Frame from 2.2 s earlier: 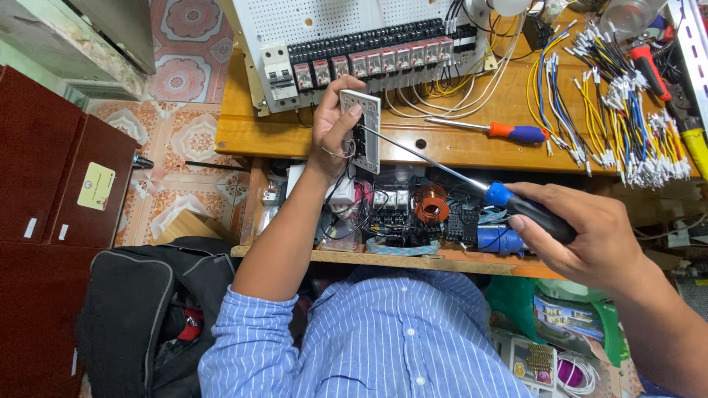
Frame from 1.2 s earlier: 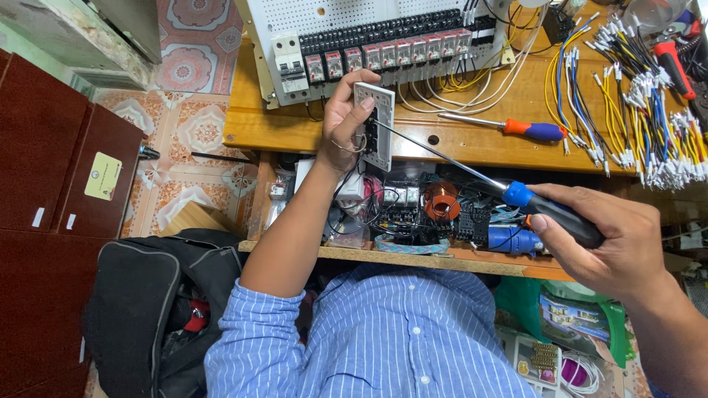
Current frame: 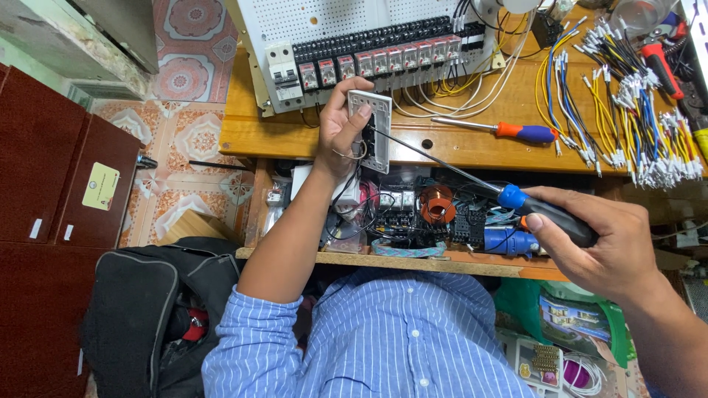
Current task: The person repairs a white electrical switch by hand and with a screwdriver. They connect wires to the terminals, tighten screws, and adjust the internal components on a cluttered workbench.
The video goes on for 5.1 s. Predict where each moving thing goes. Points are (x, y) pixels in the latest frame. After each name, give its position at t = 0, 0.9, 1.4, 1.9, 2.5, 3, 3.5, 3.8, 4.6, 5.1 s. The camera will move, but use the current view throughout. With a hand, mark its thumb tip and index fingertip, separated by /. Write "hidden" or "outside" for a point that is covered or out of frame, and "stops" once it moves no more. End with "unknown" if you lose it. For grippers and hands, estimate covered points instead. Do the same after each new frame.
white electrical switch with wires: (373, 132) (382, 136) (379, 133) (380, 136) (382, 138) (381, 137) (382, 137) (379, 136) (387, 131) (388, 133)
long screwdriver with blue and black handle: (500, 192) (517, 182) (516, 172) (513, 183) (521, 178) (519, 174) (520, 172) (517, 171) (603, 145) (546, 127)
left hand: (368, 110)/(369, 88) (392, 124)/(382, 98) (387, 119)/(377, 96) (389, 122)/(380, 100) (387, 121)/(383, 99) (376, 111)/(381, 97) (376, 110)/(381, 96) (375, 111)/(378, 95) (378, 106)/(382, 95) (385, 104)/(390, 92)
right hand: (533, 220)/(529, 194) (550, 207)/(540, 190) (552, 195)/(544, 173) (569, 190)/(540, 185) (572, 194)/(577, 170) (568, 200)/(595, 177) (575, 197)/(598, 175) (583, 183)/(586, 176) (632, 172)/(628, 165) (552, 148)/(552, 142)

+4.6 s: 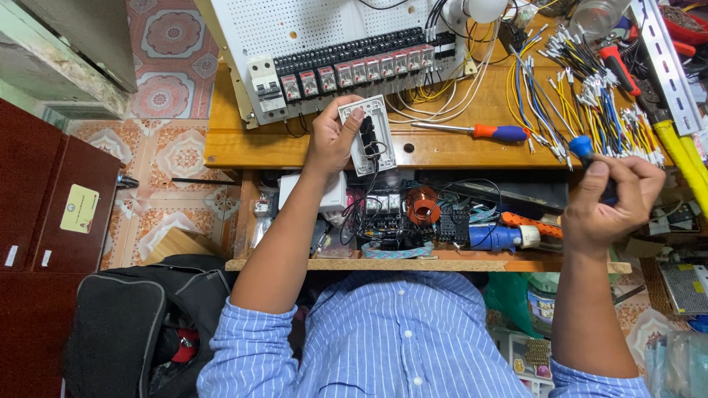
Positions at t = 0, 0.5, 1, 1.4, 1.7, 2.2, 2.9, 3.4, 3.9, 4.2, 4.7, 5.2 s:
white electrical switch with wires: (371, 136) (372, 138) (369, 139) (370, 149) (365, 144) (365, 143) (373, 142) (384, 147) (390, 150) stops
long screwdriver with blue and black handle: (573, 139) (520, 125) (613, 120) (484, 162) (529, 112) (520, 97) (482, 169) (459, 191) (442, 149) (441, 156) stops
left hand: (361, 112)/(364, 103) (367, 111)/(372, 98) (366, 114)/(369, 103) (362, 119)/(365, 125) (357, 112)/(363, 117) (357, 111)/(363, 115) (370, 108)/(373, 105) (382, 122)/(385, 112) (388, 122)/(392, 110) (387, 124)/(389, 112) (389, 126)/(389, 112) (392, 130)/(393, 114)
right hand: (601, 163)/(598, 157) (527, 145)/(526, 140) (666, 148)/(675, 147) (502, 203)/(496, 160) (539, 119)/(508, 90) (513, 75)/(505, 67) (430, 146)/(429, 135) (403, 155)/(401, 150) (407, 146)/(409, 141) (406, 148)/(410, 147) (406, 156)/(410, 156) (405, 157)/(410, 157)

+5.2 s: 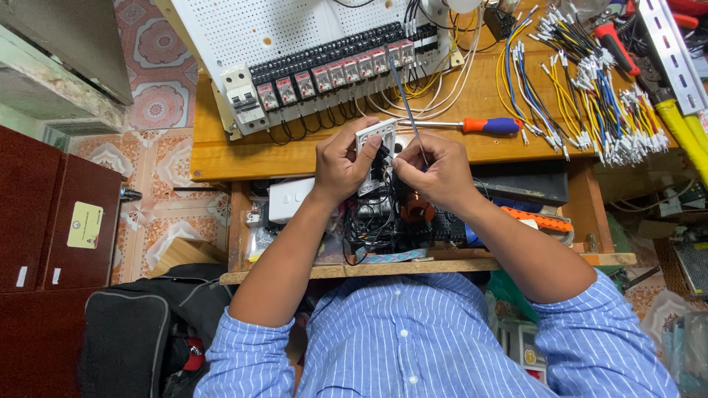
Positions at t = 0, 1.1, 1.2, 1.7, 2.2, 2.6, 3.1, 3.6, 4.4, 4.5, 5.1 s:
white electrical switch with wires: (376, 157) (380, 154) (380, 153) (383, 157) (356, 140) (347, 138) (353, 146) (353, 146) (355, 147) stops
long screwdriver with blue and black handle: (426, 161) (424, 157) (426, 159) (431, 157) (473, 148) (474, 140) (476, 139) (481, 139) (489, 140) (494, 141) (488, 142)
left hand: (377, 135)/(377, 118) (382, 138)/(382, 120) (380, 137)/(380, 115) (393, 156)/(394, 146) (346, 120)/(350, 114) (341, 118)/(348, 110) (351, 123)/(356, 120) (351, 125)/(357, 122) (362, 134)/(366, 128) stops
right hand: (393, 162)/(398, 161) (395, 161)/(400, 162) (396, 159)/(399, 159) (397, 154)/(397, 149) (436, 132)/(426, 128) (442, 136)/(430, 132) (445, 136)/(437, 140) (445, 139)/(440, 140) stops

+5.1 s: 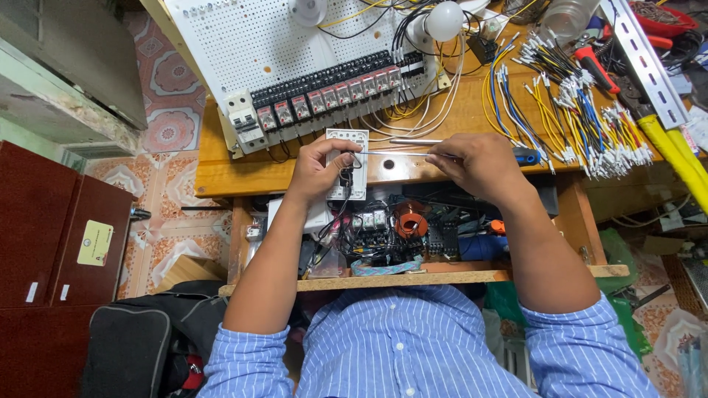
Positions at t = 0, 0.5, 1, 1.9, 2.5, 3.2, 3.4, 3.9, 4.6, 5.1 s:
white electrical switch with wires: (348, 165) (349, 164) (350, 166) (352, 164) (351, 166) (350, 161) (354, 161) (367, 167) (373, 168) (373, 169)
long screwdriver with blue and black handle: (470, 156) (471, 153) (476, 153) (480, 152) (479, 156) (475, 157) (466, 161) (439, 194) (434, 180) (433, 178)
left hand: (354, 154)/(358, 148) (356, 155)/(359, 147) (357, 157)/(360, 150) (356, 159)/(356, 148) (358, 162)/(357, 153) (355, 154)/(355, 144) (359, 155)/(357, 144) (373, 162)/(373, 148) (377, 164)/(380, 147) (379, 168)/(382, 150)
right hand: (434, 156)/(431, 154) (433, 152)/(432, 149) (433, 157)/(437, 152) (432, 150)/(434, 149) (431, 159)/(435, 155) (435, 147)/(442, 147) (425, 152)/(428, 155) (392, 177)/(389, 170) (394, 164)/(394, 162) (395, 164)/(395, 163)

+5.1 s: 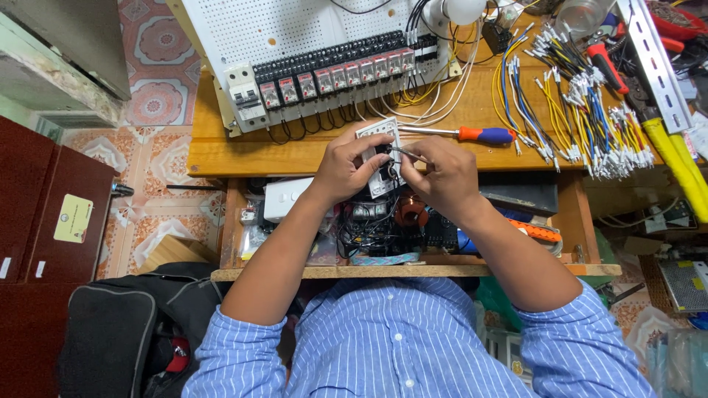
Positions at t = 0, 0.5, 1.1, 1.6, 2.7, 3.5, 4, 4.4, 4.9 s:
white electrical switch with wires: (381, 158) (383, 159) (380, 159) (355, 148) (361, 167) (366, 163) (366, 165) (371, 171) (362, 153)
long screwdriver with blue and black handle: (442, 170) (440, 171) (444, 166) (472, 157) (513, 169) (519, 171) (526, 161) (511, 155) (502, 154)
left hand: (386, 156)/(390, 138) (385, 157)/(389, 144) (381, 154)/(381, 147) (348, 129)/(345, 127) (356, 148)/(352, 143) (368, 153)/(364, 147) (370, 156)/(367, 148) (376, 161)/(374, 155) (358, 135)/(358, 127)
right hand: (404, 153)/(404, 153) (399, 154)/(397, 154) (405, 166)/(406, 140) (439, 143)/(427, 125) (442, 160)/(439, 163) (443, 162)/(442, 165) (443, 156)/(446, 161) (434, 150)/(438, 153) (439, 147)/(429, 134)

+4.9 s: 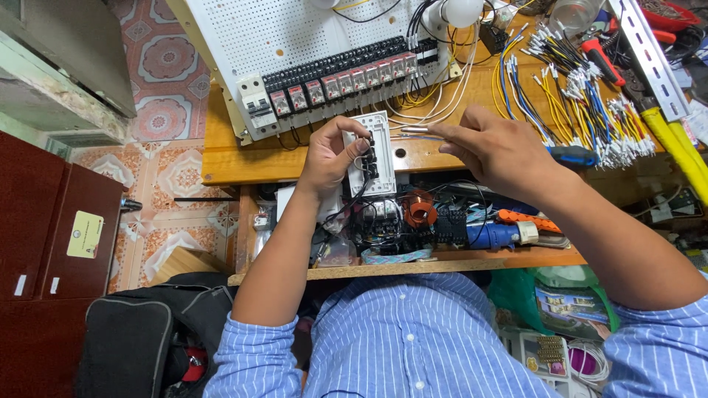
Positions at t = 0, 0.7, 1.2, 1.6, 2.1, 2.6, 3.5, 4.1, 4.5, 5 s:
long screwdriver with blue and black handle: (509, 148) (530, 145) (526, 143) (522, 145) (534, 145) stops
left hand: (368, 137)/(367, 129) (372, 143)/(374, 135) (373, 147)/(376, 139) (373, 149)/(376, 141) (377, 155)/(381, 147) stops
right hand: (447, 144)/(436, 132) (442, 146)/(434, 145) (436, 147)/(430, 149) (438, 148)/(431, 150) (438, 148)/(433, 148) (434, 147)/(435, 145) stops

